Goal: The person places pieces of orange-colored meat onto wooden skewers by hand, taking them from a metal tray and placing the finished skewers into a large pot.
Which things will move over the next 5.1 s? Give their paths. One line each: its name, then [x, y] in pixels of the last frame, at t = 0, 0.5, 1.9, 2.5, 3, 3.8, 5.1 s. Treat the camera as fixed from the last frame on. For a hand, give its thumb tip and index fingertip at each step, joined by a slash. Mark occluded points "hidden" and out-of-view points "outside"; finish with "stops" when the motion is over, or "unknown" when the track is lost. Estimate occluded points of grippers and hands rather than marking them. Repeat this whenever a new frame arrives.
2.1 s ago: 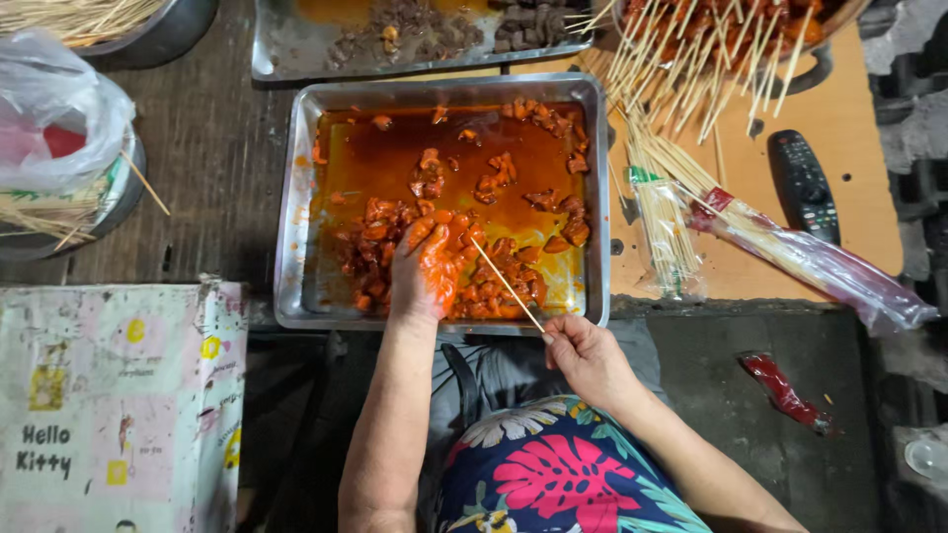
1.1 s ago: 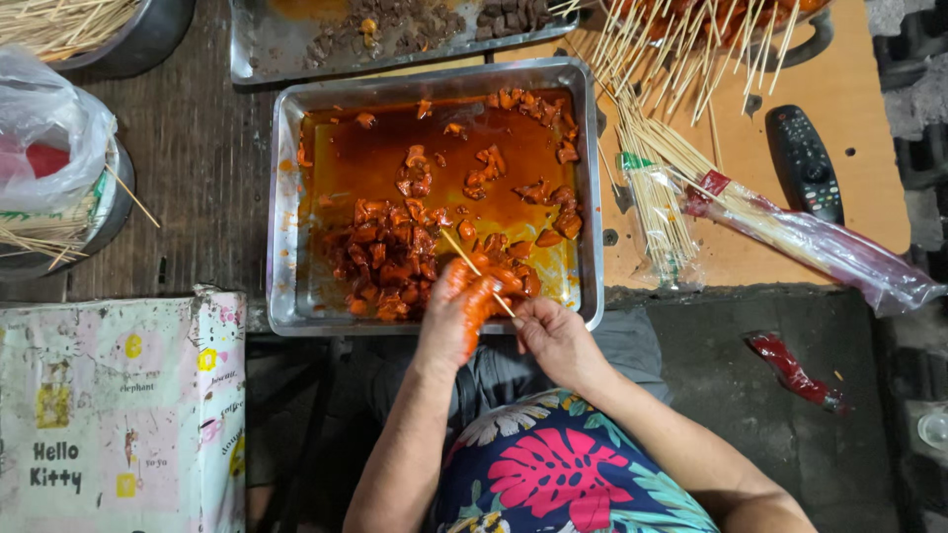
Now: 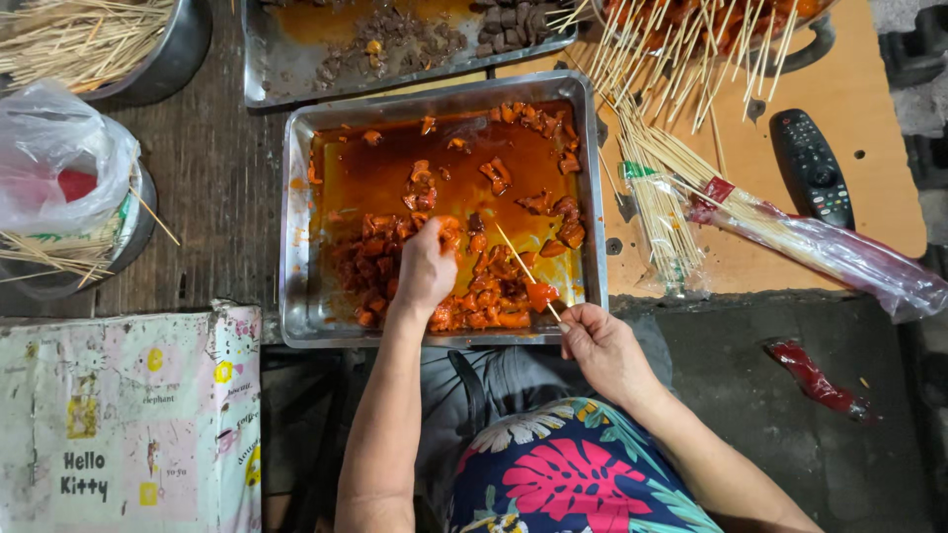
wooden skewer: [530, 275] [502, 290] [510, 276] [561, 269] [513, 286] [575, 264] [499, 291]
orange meat piece: [542, 296] [518, 309] [528, 297] [572, 294] [529, 305] [587, 292] [515, 310]
orange meat piece: [446, 231] [451, 236] [511, 280] [560, 269] [514, 287] [578, 269] [498, 292]
orange meat piece: hidden hidden hidden [504, 236] [469, 234] [568, 252] [487, 280]
left hand: [449, 246]/[456, 223] [442, 228]/[453, 222] [511, 276]/[524, 280] [512, 241]/[511, 231] [459, 219]/[468, 214] [534, 251]/[529, 230] [459, 236]/[463, 228]
right hand: [563, 326]/[560, 331] [544, 338]/[541, 343] [546, 328]/[543, 331] [590, 323]/[585, 328] [553, 335]/[552, 342] [605, 325]/[597, 329] [541, 338]/[539, 344]

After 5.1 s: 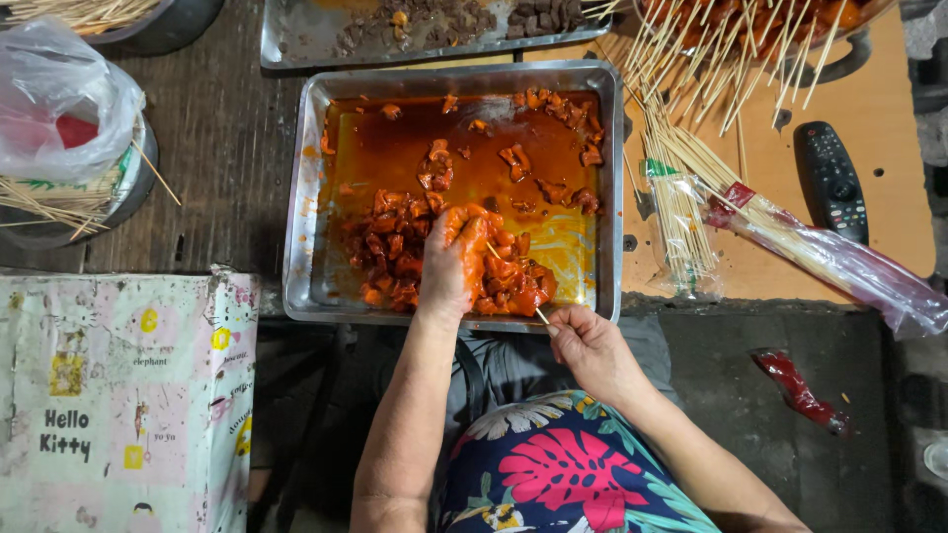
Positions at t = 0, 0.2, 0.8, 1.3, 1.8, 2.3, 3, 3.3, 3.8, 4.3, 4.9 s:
wooden skewer: [512, 278] [510, 278] [507, 276] [516, 271] [522, 270] [522, 264] [514, 271] [514, 279] [491, 269] [573, 251] [543, 255]
orange meat piece: [527, 299] [524, 301] [522, 299] [525, 289] [527, 283] [537, 284] [526, 287] [525, 295] [504, 286] [585, 272] [551, 275]
orange meat piece: [511, 280] [509, 281] [506, 279] [512, 273] [518, 268] [523, 263] hidden hidden hidden [575, 246] [537, 251]
orange meat piece: [501, 266] [498, 269] [497, 265] [502, 259] [508, 254] [514, 249] hidden hidden hidden [564, 228] [528, 236]
left hand: [478, 220]/[482, 211] [482, 236]/[488, 229] [424, 238]/[444, 212] [497, 227]/[505, 223] [512, 239]/[512, 227] [450, 217]/[423, 187] [494, 214]/[498, 221] [472, 206]/[484, 218] [475, 237]/[486, 232] [423, 217]/[420, 214] [466, 233]/[472, 220]
right hand: [552, 329]/[549, 334] [548, 327]/[546, 336] [547, 326]/[543, 330] [541, 327]/[541, 328] [546, 324]/[540, 326] [557, 330]/[552, 330] [547, 327]/[543, 329] [550, 336]/[545, 335] [524, 332]/[518, 333] [608, 318]/[595, 306] [581, 320]/[570, 307]

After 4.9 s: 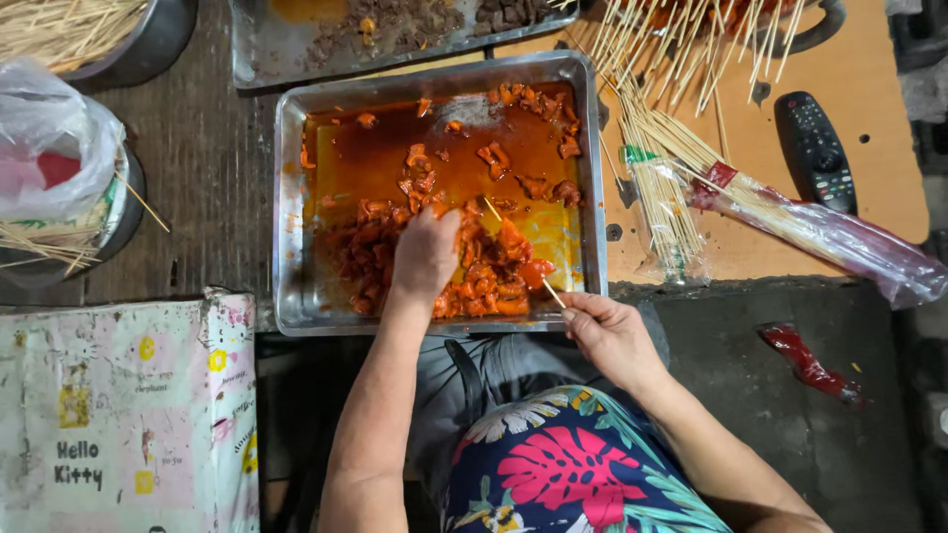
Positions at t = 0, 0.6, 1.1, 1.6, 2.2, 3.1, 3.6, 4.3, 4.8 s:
wooden skewer: [526, 253] [576, 238] [548, 255] [540, 262] [526, 258] [496, 284] [483, 288] [472, 292] [464, 300]
orange meat piece: [536, 272] [586, 257] [559, 275] [550, 282] [537, 277] [512, 301] [497, 305] [482, 309] [477, 314]
orange meat piece: [520, 250] [575, 235] [545, 252] [533, 256] [518, 255] [491, 281] [482, 288] hidden hidden
orange meat piece: [510, 235] [566, 217] [534, 235] [520, 242] [505, 238] [479, 269] [469, 274] hidden hidden
orange meat piece: hidden hidden hidden [416, 177] [407, 201] [431, 227] [422, 233] [423, 247] [431, 266]
left hand: [447, 238]/[452, 225] [449, 238]/[449, 226] [469, 247]/[473, 239] [425, 204]/[430, 184] [426, 211]/[417, 190] [427, 222]/[425, 207] [422, 227]/[419, 219] [420, 234]/[415, 224] [427, 255]/[423, 242]
right hand: [569, 315]/[558, 304] [610, 303]/[600, 293] [588, 316]/[578, 306] [583, 321]/[573, 310] [572, 318]/[560, 307] [551, 338]/[538, 325] [532, 343]/[519, 333] [515, 345]/[502, 334] [509, 349]/[498, 342]

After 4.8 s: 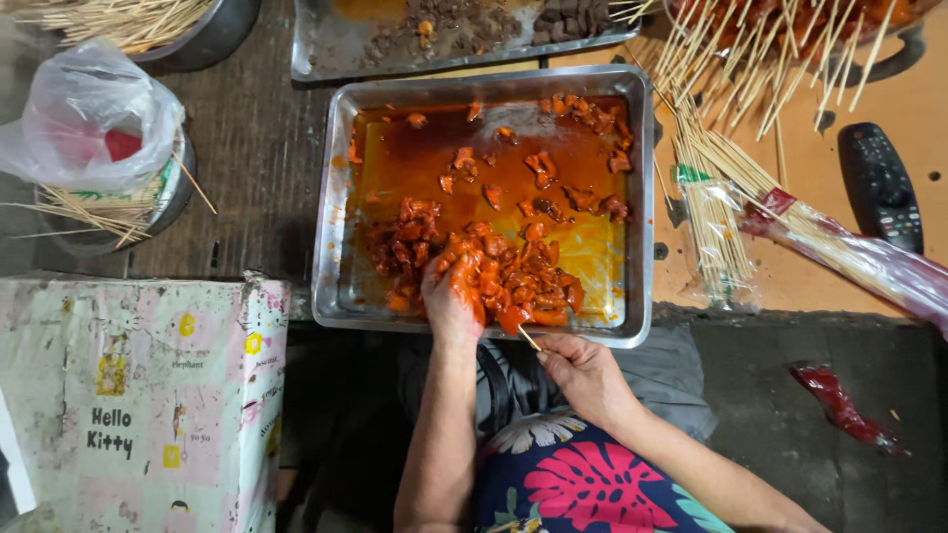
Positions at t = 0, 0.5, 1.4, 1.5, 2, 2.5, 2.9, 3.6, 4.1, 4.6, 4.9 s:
wooden skewer: [501, 303] [525, 286] [557, 274] [572, 272] [576, 273] [556, 278] [546, 283] [584, 279] [640, 265] [642, 278] [637, 279]
orange meat piece: [512, 318] [538, 299] [570, 290] [584, 288] [589, 292] [568, 298] [558, 300] [600, 300] [649, 284] [651, 299] [650, 301]
orange meat piece: hidden hidden [558, 273] [572, 269] [576, 272] [554, 281] [546, 282] [587, 279] [640, 260] [641, 276] [638, 278]
orange meat piece: hidden hidden [549, 259] [564, 257] [568, 258] [544, 266] [535, 268] [577, 264] [633, 246] [633, 262] [631, 263]
orange meat piece: [471, 266] [496, 259] [539, 245] [552, 242] [558, 244] [535, 252] [526, 254] [565, 251] [625, 233] [626, 248] [624, 251]
left hand: [469, 256]/[465, 242] [415, 229]/[416, 221] [440, 229]/[438, 213] [478, 215]/[480, 202] [493, 207]/[493, 193] [501, 208]/[506, 193] [498, 216]/[500, 204] [513, 208]/[519, 187] [528, 181]/[534, 170] [624, 162]/[641, 147] [614, 169]/[619, 168]
right hand: [542, 357]/[531, 349] [567, 339]/[556, 332] [601, 334]/[590, 322] [615, 333]/[604, 320] [621, 337]/[611, 324] [605, 345]/[592, 332] [596, 345]/[582, 333] [632, 346]/[620, 336] [675, 335]/[662, 323] [678, 350]/[667, 336] [676, 347]/[663, 335]

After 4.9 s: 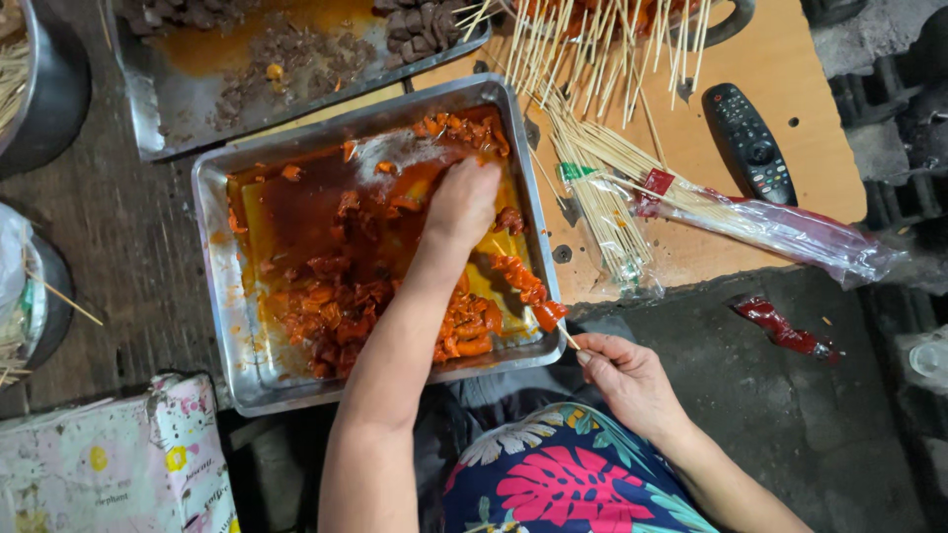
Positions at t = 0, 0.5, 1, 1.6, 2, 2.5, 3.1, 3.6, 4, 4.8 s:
wooden skewer: [532, 295] [544, 287] [535, 289] [516, 277] [536, 259] [524, 274] [473, 317] [467, 327] [465, 313] outside
orange meat piece: [550, 314] [557, 307] [550, 309] [531, 297] [549, 282] [539, 294] [491, 332] [484, 336] [480, 324] hidden
orange meat piece: [533, 293] [542, 286] [535, 288] [514, 274] [536, 259] [524, 272] [473, 317] [468, 322] hidden hidden
orange meat piece: [523, 280] [533, 273] [524, 275] [502, 262] [527, 246] [513, 258] [458, 307] [452, 313] hidden hidden
orange meat piece: [512, 269] [522, 261] [514, 264] [492, 251] [516, 232] [503, 244] [445, 298] [440, 304] hidden hidden
orange meat piece: hidden hidden hidden hidden hidden [429, 258] [393, 276] [404, 294] [425, 283] hidden
left hand: [483, 185]/[487, 183] [493, 170]/[496, 159] [441, 153]/[450, 124] [405, 218]/[403, 195] [400, 322]/[408, 308] [440, 276]/[440, 273] [396, 274]/[393, 259] [405, 289]/[408, 281] [401, 284]/[406, 267] [394, 313]/[379, 286]
right hand: [583, 355]/[570, 344] [590, 356]/[578, 345] [585, 352]/[573, 341] [568, 339]/[556, 328] [580, 332]/[570, 319] [571, 340]/[561, 330] [540, 368]/[523, 357] [534, 371]/[516, 359] [523, 366]/[509, 360] [572, 32]/[549, 12]

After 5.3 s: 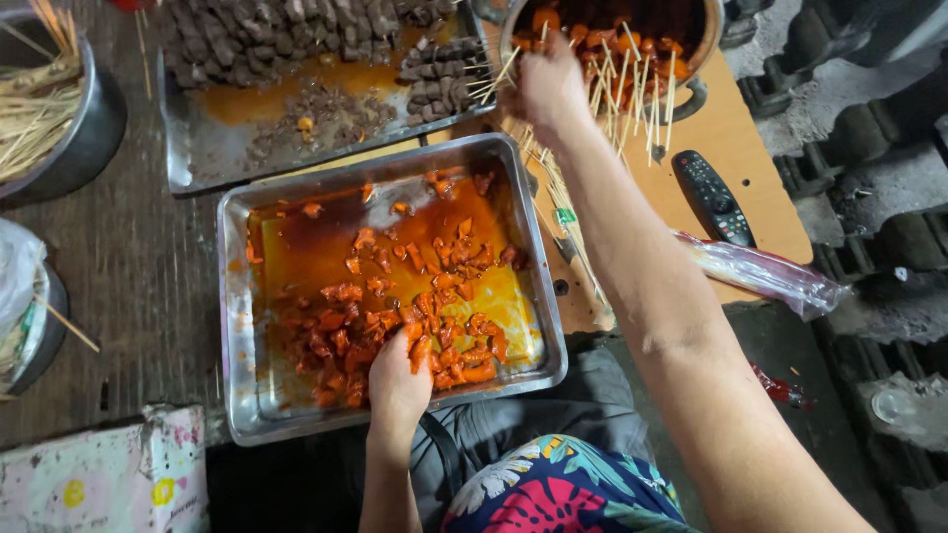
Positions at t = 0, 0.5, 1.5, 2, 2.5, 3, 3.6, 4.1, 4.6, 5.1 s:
pair of wooden skewers: hidden hidden [603, 202] [566, 211] [575, 358] [551, 342] [502, 321] [494, 326] [494, 327] [489, 333]
left hand: [422, 345]/[416, 327] [423, 338]/[415, 321] [413, 346]/[407, 328] [417, 345]/[408, 331] [345, 379]/[287, 347] [416, 288]/[412, 271] [428, 284]/[423, 282] [402, 273]/[411, 261] [404, 268]/[408, 256] [409, 279]/[410, 266]
right hand: [530, 71]/[546, 44] [663, 254]/[657, 241] [610, 217]/[609, 219] [570, 212]/[561, 202] [582, 324]/[572, 326] [560, 403]/[554, 406] [560, 379]/[545, 377] [554, 379]/[547, 379] stops

